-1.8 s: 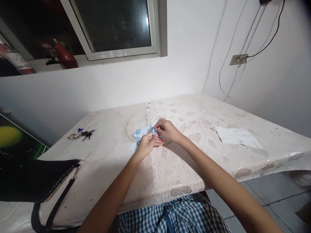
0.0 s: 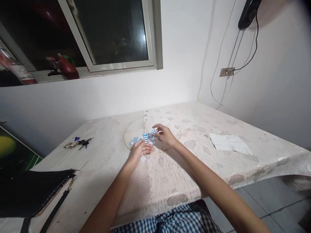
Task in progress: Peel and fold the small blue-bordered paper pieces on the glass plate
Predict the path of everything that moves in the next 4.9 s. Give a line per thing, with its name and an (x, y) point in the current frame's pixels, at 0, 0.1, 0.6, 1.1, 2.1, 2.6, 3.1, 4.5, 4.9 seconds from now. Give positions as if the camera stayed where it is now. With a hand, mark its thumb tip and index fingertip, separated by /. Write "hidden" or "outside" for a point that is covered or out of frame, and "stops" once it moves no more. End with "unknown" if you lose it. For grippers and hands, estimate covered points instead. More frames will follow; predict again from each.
stack of small blue-bordered paper labels: (145, 137) (147, 138) (151, 138) (150, 138) (149, 138) (150, 137) (150, 138) (149, 144) (149, 142)
left hand: (146, 139)/(147, 142) (148, 139)/(150, 143) (153, 139)/(154, 143) (150, 137)/(153, 143) (147, 138)/(152, 143) (153, 140)/(154, 142) (148, 139)/(150, 138) (149, 139)/(153, 142) (148, 138)/(151, 141)
right hand: (154, 134)/(152, 129) (154, 132)/(153, 129) (152, 135)/(153, 133) (150, 136)/(153, 134) (150, 136)/(153, 137) (152, 135)/(155, 135) (152, 137)/(151, 135) (151, 140)/(149, 138) (149, 140)/(147, 133)

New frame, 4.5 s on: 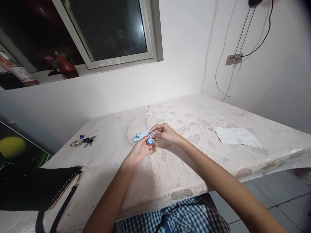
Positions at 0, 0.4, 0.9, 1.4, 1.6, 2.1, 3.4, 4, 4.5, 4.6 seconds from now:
stack of small blue-bordered paper labels: (151, 140) (151, 138) (150, 136) (150, 136) (150, 136) (150, 136) (148, 133) (139, 132) stops
left hand: (150, 135)/(155, 138) (149, 134)/(153, 137) (147, 132)/(153, 134) (148, 133)/(153, 134) (149, 133)/(153, 134) (149, 133)/(152, 135) (151, 136)/(152, 138) (144, 133)/(146, 134) stops
right hand: (153, 136)/(150, 134) (151, 136)/(149, 129) (150, 142)/(149, 135) (152, 141)/(152, 138) (151, 142)/(152, 138) (150, 142)/(152, 139) (155, 132)/(151, 128) (151, 141)/(150, 138) (153, 136)/(153, 139) (155, 132)/(153, 135)

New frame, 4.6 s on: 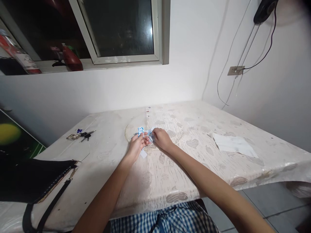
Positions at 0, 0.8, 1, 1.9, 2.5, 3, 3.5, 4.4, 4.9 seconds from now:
stack of small blue-bordered paper labels: (140, 131) (143, 132) (143, 132) (141, 131) (151, 135) (152, 134) (150, 137) (151, 140) (140, 133)
small blue-bordered paper label: (151, 135) (155, 130) (155, 133) (157, 131) (159, 130) hidden hidden hidden hidden
left hand: (145, 133)/(147, 134) (147, 134)/(149, 136) (147, 134)/(149, 135) (144, 133)/(146, 134) (154, 139)/(156, 141) (154, 138)/(157, 142) (150, 134)/(155, 143) (151, 134)/(154, 142) (139, 131)/(144, 135)
right hand: (154, 133)/(152, 136) (158, 128)/(156, 127) (157, 130)/(155, 129) (158, 128)/(158, 127) (160, 127)/(157, 126) (155, 128)/(151, 126) (154, 131)/(149, 130) (152, 134)/(149, 134) (156, 146)/(158, 143)

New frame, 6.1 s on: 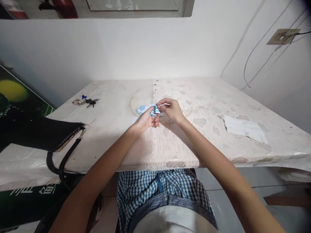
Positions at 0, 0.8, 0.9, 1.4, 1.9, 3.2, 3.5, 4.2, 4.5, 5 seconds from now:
stack of small blue-bordered paper labels: (154, 112) (156, 112) (156, 113) (152, 109) (149, 108) stops
left hand: (153, 106)/(158, 115) (156, 105)/(161, 115) (157, 106)/(161, 114) (155, 109)/(155, 113) (152, 108)/(153, 112) stops
right hand: (158, 106)/(157, 105) (159, 107)/(158, 106) (159, 107)/(158, 105) (155, 106)/(155, 106) (150, 107)/(149, 103) (149, 104)/(148, 105) (148, 104)/(149, 107) (152, 109)/(148, 113) stops

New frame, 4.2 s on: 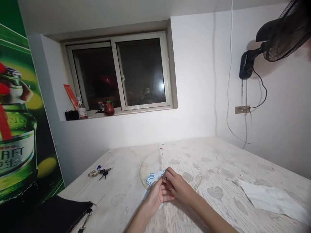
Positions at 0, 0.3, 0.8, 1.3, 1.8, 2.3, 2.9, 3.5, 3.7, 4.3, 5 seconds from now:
stack of small blue-bordered paper labels: (164, 178) (164, 179) (163, 180) (163, 174) (167, 178) (151, 172) (154, 171) stops
left hand: (164, 176)/(168, 182) (164, 177)/(168, 182) (167, 180)/(167, 184) (166, 175)/(163, 181) (172, 181)/(172, 185) (156, 174)/(157, 172) (159, 174)/(159, 173) (160, 174)/(161, 174) stops
right hand: (168, 179)/(165, 184) (168, 180)/(164, 183) (168, 180)/(163, 183) (169, 174)/(169, 166) (171, 177)/(165, 174) (173, 181)/(169, 178) (172, 187)/(168, 182) (179, 186)/(173, 186) (182, 188)/(177, 188) (179, 185)/(172, 186) (170, 182)/(170, 184)

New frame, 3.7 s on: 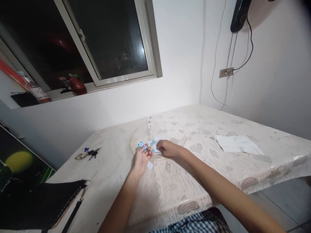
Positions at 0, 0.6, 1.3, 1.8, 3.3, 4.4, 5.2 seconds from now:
stack of small blue-bordered paper labels: (141, 145) (141, 145) (142, 145) (141, 145) (154, 150) (141, 147) (155, 151)
left hand: (146, 146)/(147, 145) (146, 146)/(147, 145) (146, 146)/(148, 145) (146, 146)/(147, 145) (155, 145)/(157, 150) (144, 146)/(146, 147) (152, 145)/(158, 152)
right hand: (167, 152)/(162, 153) (165, 151)/(158, 153) (156, 150)/(157, 151) (157, 149)/(157, 150) (155, 149)/(157, 148) (158, 149)/(159, 153) (154, 146)/(153, 147)

